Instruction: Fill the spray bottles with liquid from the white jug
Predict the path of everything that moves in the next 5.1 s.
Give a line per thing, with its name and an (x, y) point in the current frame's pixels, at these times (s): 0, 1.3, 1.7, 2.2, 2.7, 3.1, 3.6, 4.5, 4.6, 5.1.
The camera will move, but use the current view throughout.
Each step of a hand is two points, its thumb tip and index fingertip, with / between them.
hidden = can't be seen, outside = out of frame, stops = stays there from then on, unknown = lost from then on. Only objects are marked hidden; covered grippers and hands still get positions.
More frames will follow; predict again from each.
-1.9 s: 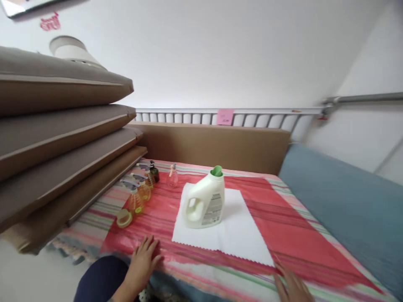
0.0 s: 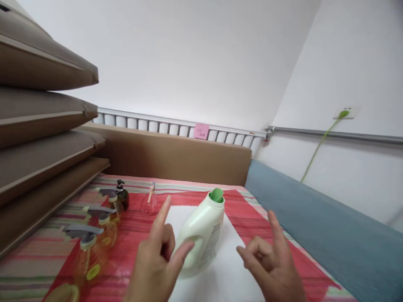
pink translucent bottle: (149, 204) (149, 204) (149, 204) (149, 204) (149, 204) (149, 204) (149, 204) (148, 204) (152, 207) (154, 225)
grey and pink spray head with tube: (152, 187) (152, 187) (152, 187) (152, 187) (152, 187) (152, 187) (152, 187) (153, 186) (154, 185) (158, 197)
left hand: (185, 238)/(163, 199) (165, 220)/(146, 188) (162, 217)/(155, 196) (123, 218)/(133, 250) (146, 205)/(146, 235) (146, 205)/(145, 236) (152, 225)/(154, 247) (148, 227)/(147, 225) (146, 226)/(140, 216) (151, 231)/(140, 212)
right hand: (242, 239)/(266, 212) (229, 234)/(250, 208) (236, 232)/(235, 213) (291, 243)/(259, 267) (238, 223)/(239, 255) (235, 225)/(236, 256) (169, 227)/(170, 243) (148, 187)/(152, 185) (151, 186)/(154, 184) (160, 198)/(157, 190)

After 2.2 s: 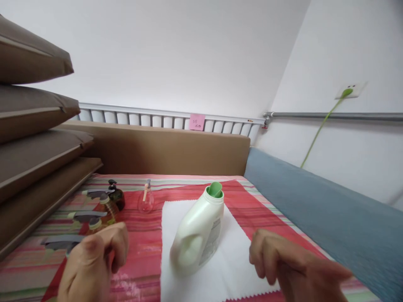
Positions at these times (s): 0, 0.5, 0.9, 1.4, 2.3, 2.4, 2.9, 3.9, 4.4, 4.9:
pink translucent bottle: (145, 201) (145, 201) (145, 201) (145, 201) (144, 202) (147, 205) (148, 226) (149, 275) (151, 282) hidden
grey and pink spray head with tube: (147, 184) (147, 184) (147, 184) (147, 184) (147, 183) (148, 182) (151, 196) (108, 228) (117, 232) (119, 245)
left hand: (99, 230)/(116, 264) (138, 206)/(139, 238) (137, 207)/(138, 240) (147, 227)/(151, 248) (143, 228)/(142, 225) (141, 227)/(134, 217) (145, 233)/(132, 213) (120, 240)/(130, 231) (134, 237)/(140, 236) (132, 257)/(134, 267)
right hand: (305, 247)/(264, 272) (238, 217)/(241, 251) (235, 219)/(238, 252) (163, 228)/(165, 245) (141, 186)/(146, 183) (144, 184)/(148, 181) (152, 197)/(149, 189) (161, 259)/(149, 258) (157, 295)/(164, 258) unknown

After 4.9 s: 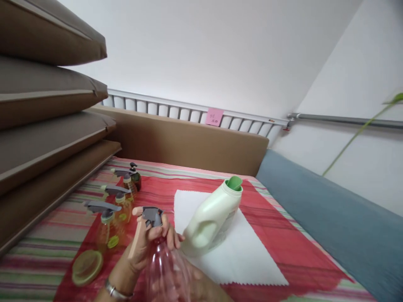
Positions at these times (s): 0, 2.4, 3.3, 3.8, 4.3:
pink translucent bottle: hidden hidden (165, 229) (167, 223) (187, 234)
grey and pink spray head with tube: (150, 216) (153, 214) hidden hidden (160, 217)
white jug with green spout: (212, 219) (212, 219) (212, 219) (217, 217) (244, 238)
left hand: (163, 228)/(164, 237) (160, 219)/(157, 215) (163, 212)/(162, 204) (166, 212)/(163, 201) (191, 222)/(190, 211)

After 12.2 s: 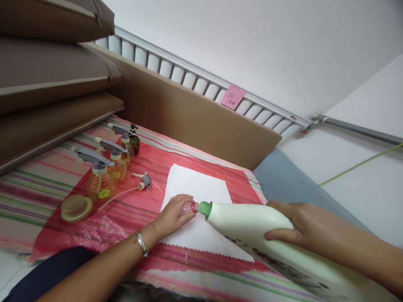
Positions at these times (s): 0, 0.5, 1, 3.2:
pink translucent bottle: (187, 211) (187, 211) (181, 209) (146, 168)
left hand: (195, 214)/(196, 201) (194, 214)/(196, 201) (190, 207)/(190, 197) (152, 175)/(142, 153)

